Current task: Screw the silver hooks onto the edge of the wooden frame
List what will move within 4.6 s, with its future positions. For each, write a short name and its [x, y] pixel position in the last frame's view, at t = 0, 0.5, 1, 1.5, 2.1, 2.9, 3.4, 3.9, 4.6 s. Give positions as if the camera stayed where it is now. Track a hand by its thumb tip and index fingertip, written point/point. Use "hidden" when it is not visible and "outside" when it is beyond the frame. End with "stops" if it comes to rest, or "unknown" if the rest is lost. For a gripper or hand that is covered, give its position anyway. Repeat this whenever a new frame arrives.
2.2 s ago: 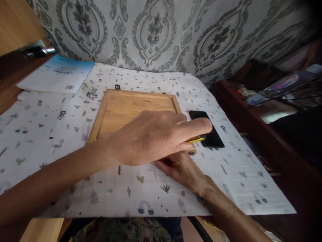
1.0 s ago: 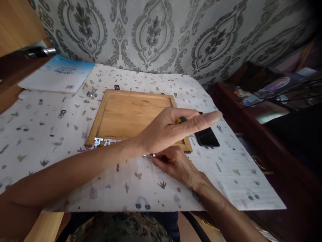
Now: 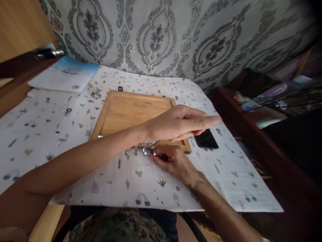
yellow and black screwdriver: [157, 143] [178, 115] [154, 143] [178, 116] [178, 110] [180, 118] [154, 141] [182, 123] [151, 144]
left hand: [237, 121]/[192, 133] [215, 103]/[183, 123] [231, 115]/[193, 133] [223, 97]/[187, 123] [211, 99]/[187, 119] [227, 111]/[189, 126] [226, 112]/[182, 132] [233, 119]/[187, 136] [216, 96]/[185, 127]
right hand: [151, 155]/[161, 163] [150, 155]/[160, 165] [151, 155]/[160, 164] [151, 155]/[161, 164] [150, 155]/[161, 164] [150, 155]/[159, 164] [150, 155]/[160, 165] [159, 141]/[160, 152] [155, 145]/[160, 157]

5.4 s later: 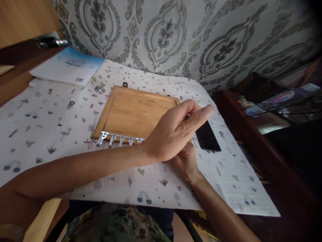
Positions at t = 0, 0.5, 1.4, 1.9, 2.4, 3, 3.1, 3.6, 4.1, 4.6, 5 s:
yellow and black screwdriver: [186, 118] [161, 140] [178, 128] [189, 120] [184, 112] [201, 121] [199, 121] [189, 120] hidden hidden hidden
left hand: [226, 106]/[193, 124] [235, 106]/[195, 127] [241, 129]/[205, 133] [219, 113]/[201, 121] [219, 98]/[193, 118] [252, 125]/[212, 136] [251, 122]/[208, 133] [231, 112]/[188, 129] [225, 125]/[179, 135] [233, 109]/[195, 128] [243, 107]/[187, 130]
right hand: [163, 141]/[166, 154] [157, 147]/[165, 160] [162, 144]/[164, 151] [165, 138]/[164, 151] [156, 151]/[159, 159] [156, 152]/[158, 160] [156, 152]/[158, 161] [155, 152]/[159, 160] [162, 145]/[162, 151] [164, 140]/[164, 153] [161, 143]/[160, 151]

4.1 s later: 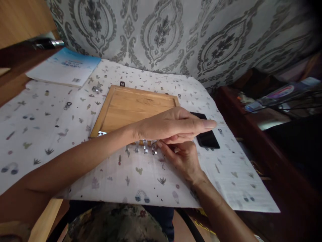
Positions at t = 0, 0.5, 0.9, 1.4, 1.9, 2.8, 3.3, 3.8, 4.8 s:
left hand: [219, 122]/[174, 133] [226, 105]/[190, 126] [236, 103]/[182, 128] [213, 104]/[182, 124] [224, 117]/[178, 130] [223, 95]/[177, 123] [224, 97]/[175, 125] [200, 94]/[179, 120] [220, 90]/[181, 125]

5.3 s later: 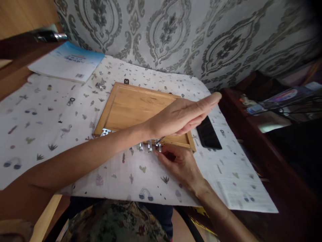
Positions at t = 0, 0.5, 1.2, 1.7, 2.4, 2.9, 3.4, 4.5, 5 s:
yellow and black screwdriver: [162, 139] hidden hidden [169, 134] [168, 138] [170, 138] [171, 138] [166, 140] [165, 140]
left hand: [233, 88]/[187, 121] [229, 105]/[187, 125] [205, 100]/[188, 119] [217, 94]/[183, 115] [231, 99]/[185, 123] [226, 102]/[200, 127] [251, 110]/[193, 128] [230, 100]/[193, 124] [235, 99]/[189, 123]

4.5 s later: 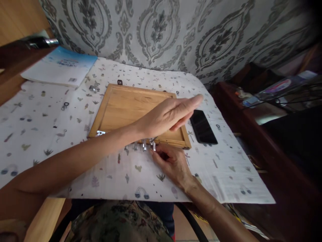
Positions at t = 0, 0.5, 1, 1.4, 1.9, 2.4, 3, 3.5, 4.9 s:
yellow and black screwdriver: [154, 138] [154, 139] [153, 139] hidden hidden hidden hidden hidden [146, 114]
left hand: [211, 96]/[179, 122] [215, 95]/[175, 121] [189, 86]/[175, 111] [220, 97]/[176, 125] [192, 85]/[174, 115] [206, 93]/[172, 119] [211, 95]/[182, 121] [207, 96]/[174, 123] [193, 27]/[155, 82]
right hand: [153, 150]/[158, 160] [152, 150]/[158, 160] [153, 150]/[157, 160] [153, 150]/[158, 160] [153, 151]/[157, 160] [153, 150]/[158, 160] [153, 150]/[158, 161] [153, 150]/[158, 161] [155, 147]/[151, 149]

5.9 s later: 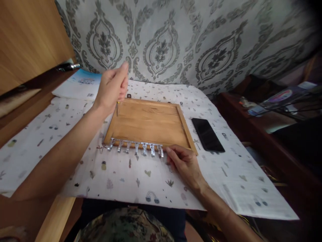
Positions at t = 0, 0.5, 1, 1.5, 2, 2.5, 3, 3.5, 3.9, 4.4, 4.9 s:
yellow and black screwdriver: [118, 102] [113, 114] [129, 130] [132, 133] [116, 118] [105, 108] [97, 101] [97, 101] [97, 99] [109, 104] [139, 124]
small silver metal hook piece: [108, 101] [108, 101] [108, 101] [108, 101] [108, 101] [108, 101] [108, 101] [108, 101] [108, 101] [123, 111] [144, 124]
left hand: [133, 56]/[121, 87] [126, 75]/[116, 98] [141, 92]/[132, 112] [142, 100]/[134, 116] [98, 81]/[99, 92] [102, 105]/[109, 105] [101, 100]/[103, 99] [99, 99]/[102, 100] [100, 99]/[103, 99] [113, 102]/[116, 103] [142, 122]/[140, 126]
right hand: [164, 147]/[164, 155] [163, 149]/[165, 160] [163, 150]/[163, 157] [163, 149]/[165, 161] [163, 150]/[164, 159] [162, 136]/[163, 146] [154, 133]/[157, 142] [154, 134]/[157, 144] [155, 134]/[158, 144] [155, 135]/[156, 143] [156, 134]/[153, 129]

